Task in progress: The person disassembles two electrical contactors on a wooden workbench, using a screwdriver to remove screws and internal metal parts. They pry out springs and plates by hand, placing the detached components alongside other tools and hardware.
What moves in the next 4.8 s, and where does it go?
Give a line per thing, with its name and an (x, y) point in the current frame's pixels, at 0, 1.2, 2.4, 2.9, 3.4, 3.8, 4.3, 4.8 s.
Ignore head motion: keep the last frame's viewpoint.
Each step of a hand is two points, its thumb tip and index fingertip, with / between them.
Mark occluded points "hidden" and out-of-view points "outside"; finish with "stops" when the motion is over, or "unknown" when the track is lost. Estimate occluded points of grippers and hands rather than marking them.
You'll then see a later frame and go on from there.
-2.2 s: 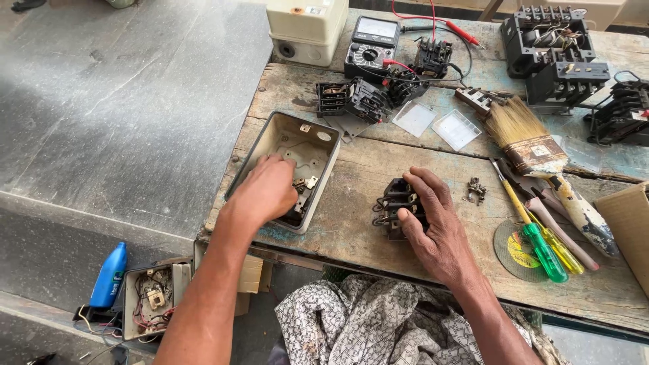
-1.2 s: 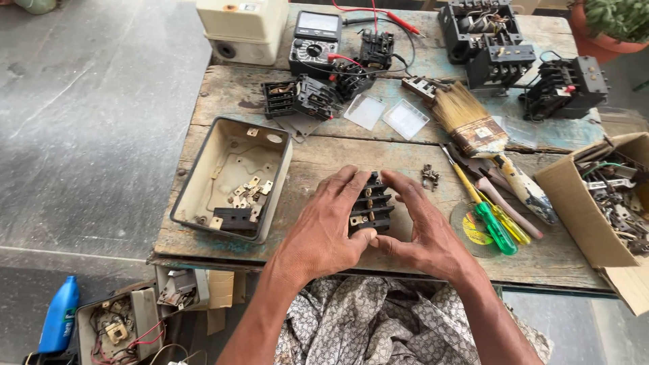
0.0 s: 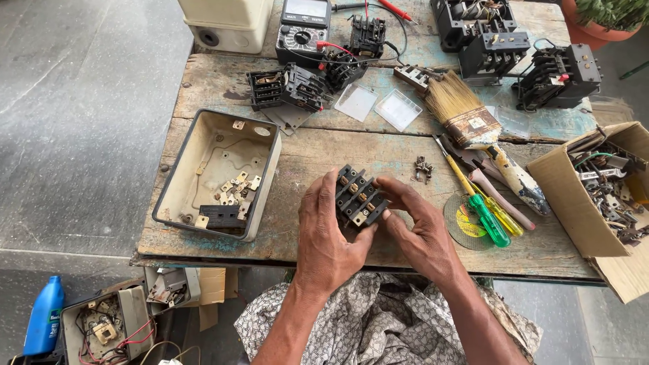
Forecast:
black electrical contactor: (357, 199) (357, 195) (366, 195) stops
green-handled screwdriver with yellow shaft: (472, 193) (443, 210) (433, 230) (430, 231) (430, 233) (428, 230) (425, 230) (422, 231)
left hand: (373, 227)/(330, 170) (392, 215)/(342, 166) (386, 219)/(371, 170) (381, 185)/(377, 174) (374, 183)/(377, 172) (374, 186)/(374, 185) (373, 188)/(370, 188) (370, 189)/(367, 186)
right hand: (384, 214)/(379, 181) (443, 221)/(442, 216) (433, 240)/(428, 224) (432, 243)/(428, 229) (428, 240)/(422, 227) (427, 241)/(423, 225) (427, 242)/(421, 220) (422, 242)/(418, 223)

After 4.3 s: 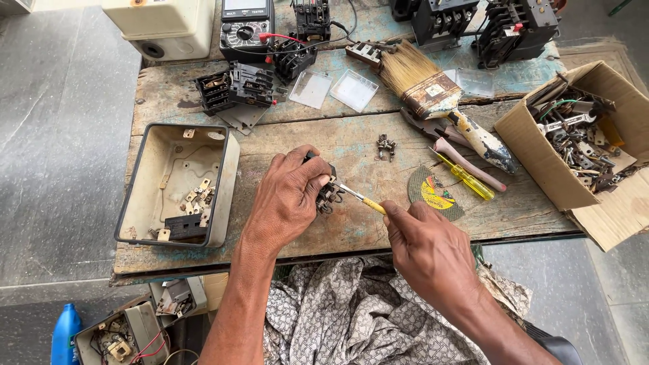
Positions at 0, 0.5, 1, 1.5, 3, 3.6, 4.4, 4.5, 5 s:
black electrical contactor: (324, 187) (324, 188) (318, 184) (298, 178) (283, 173) (282, 146) (281, 140) stops
green-handled screwdriver with yellow shaft: (386, 212) (385, 213) (382, 221) (385, 215) (372, 206) (365, 214) (358, 204) stops
left hand: (327, 178)/(325, 178) (324, 179)/(322, 177) (327, 210)/(326, 166) (314, 184)/(302, 147) (270, 180)/(252, 135) (302, 168)/(257, 124) stops
right hand: (391, 224)/(387, 201) (388, 223)/(385, 204) (382, 229)/(378, 208) (388, 214)/(375, 198) (369, 226)/(370, 198) (370, 232)/(366, 206) (364, 224)/(359, 200) (364, 225)/(360, 199) (358, 211)/(349, 209)

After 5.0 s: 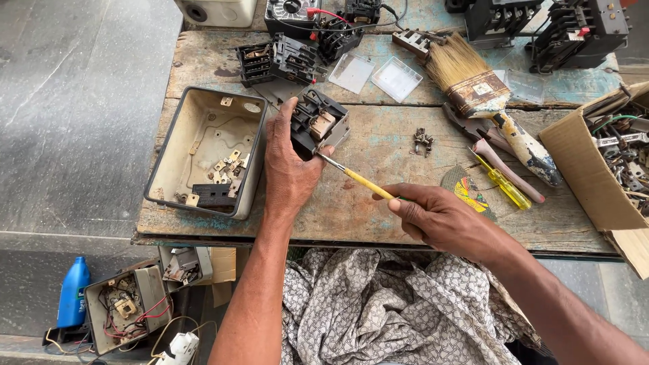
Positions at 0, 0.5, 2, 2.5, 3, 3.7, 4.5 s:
green-handled screwdriver with yellow shaft: (385, 195) (386, 183) (397, 182) (398, 184) stops
right hand: (390, 202)/(378, 200) (397, 208)/(385, 175) (408, 191)/(410, 186) (409, 199)/(416, 174) (407, 197)/(421, 179) (405, 204)/(423, 174) (406, 198)/(419, 184)

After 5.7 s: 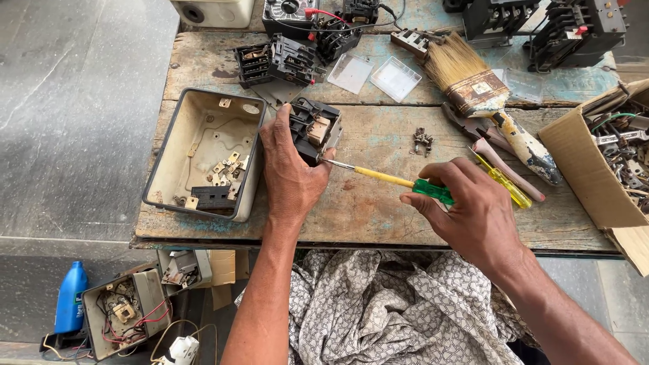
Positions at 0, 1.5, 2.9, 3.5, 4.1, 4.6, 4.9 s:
green-handled screwdriver with yellow shaft: (404, 181) (400, 187) (398, 192) (396, 191) (397, 190) (415, 179) (416, 162)
left hand: (333, 152)/(286, 104) (331, 151)/(285, 105) (331, 149)/(285, 104) (330, 152)/(284, 104) (331, 152)/(284, 106) (334, 152)/(282, 103) (346, 134)/(319, 84)
right hand: (409, 201)/(425, 181) (407, 205)/(423, 184) (408, 205)/(410, 198) (406, 202)/(407, 198) (407, 201)/(408, 195) (418, 197)/(431, 183) (419, 177)/(429, 165)

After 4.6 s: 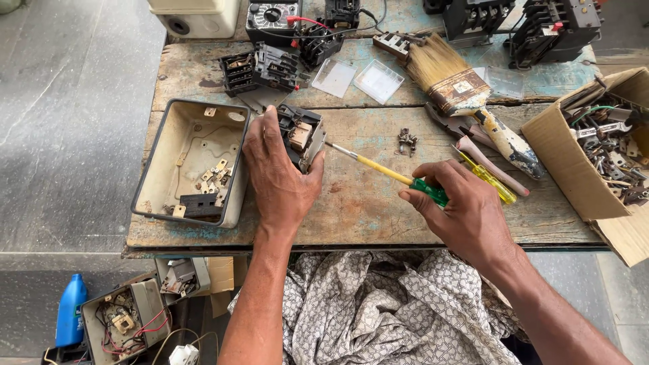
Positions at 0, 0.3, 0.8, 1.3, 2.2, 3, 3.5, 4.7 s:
black electrical contactor: (299, 136) (311, 124) stops
green-handled screwdriver with yellow shaft: (402, 178) (404, 162) (395, 159) (395, 159) (400, 151) stops
left hand: (323, 155)/(268, 109) (334, 136)/(305, 88) (327, 130)/(311, 103) (329, 130)/(312, 106) (329, 129)/(315, 112) (329, 131)/(313, 112) (328, 140)/(313, 109) (323, 138)/(319, 108)
right hand: (405, 196)/(419, 182) (406, 176)/(417, 165) (405, 162)/(405, 163) (404, 162)/(399, 163) (411, 160)/(407, 149) (404, 160)/(421, 147) (413, 159)/(412, 153) (409, 163)/(418, 156)

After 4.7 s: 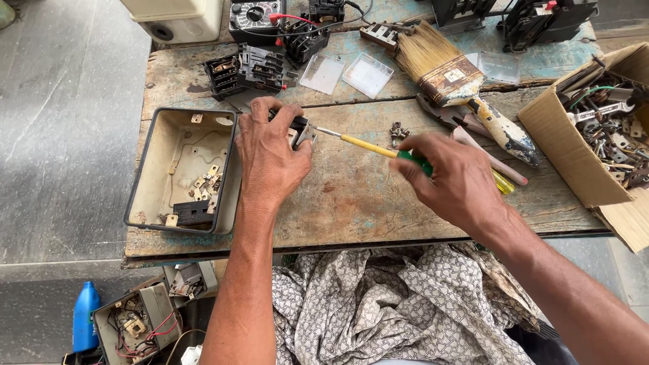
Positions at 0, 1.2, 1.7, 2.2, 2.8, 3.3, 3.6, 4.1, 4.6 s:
black electrical contactor: (294, 132) (295, 131) (285, 140) (282, 140) (282, 139) (277, 139) stops
green-handled screwdriver with yellow shaft: (389, 153) (387, 154) (382, 154) (383, 151) (383, 150) (383, 157) (365, 167) stops
left hand: (308, 146)/(301, 116) (310, 148)/(299, 109) (297, 169)/(285, 125) (293, 177)/(296, 161) (291, 183)/(298, 167) (288, 178)/(295, 165) (289, 182)/(294, 168) (287, 180)/(292, 169) (286, 180)/(290, 171)
right hand: (395, 166)/(406, 157) (385, 168)/(402, 151) (394, 166)/(405, 147) (389, 168)/(403, 149) (389, 161)/(400, 148) (386, 168)/(396, 158) (358, 153)/(366, 142) (308, 120)/(309, 135) (314, 115)/(314, 129)

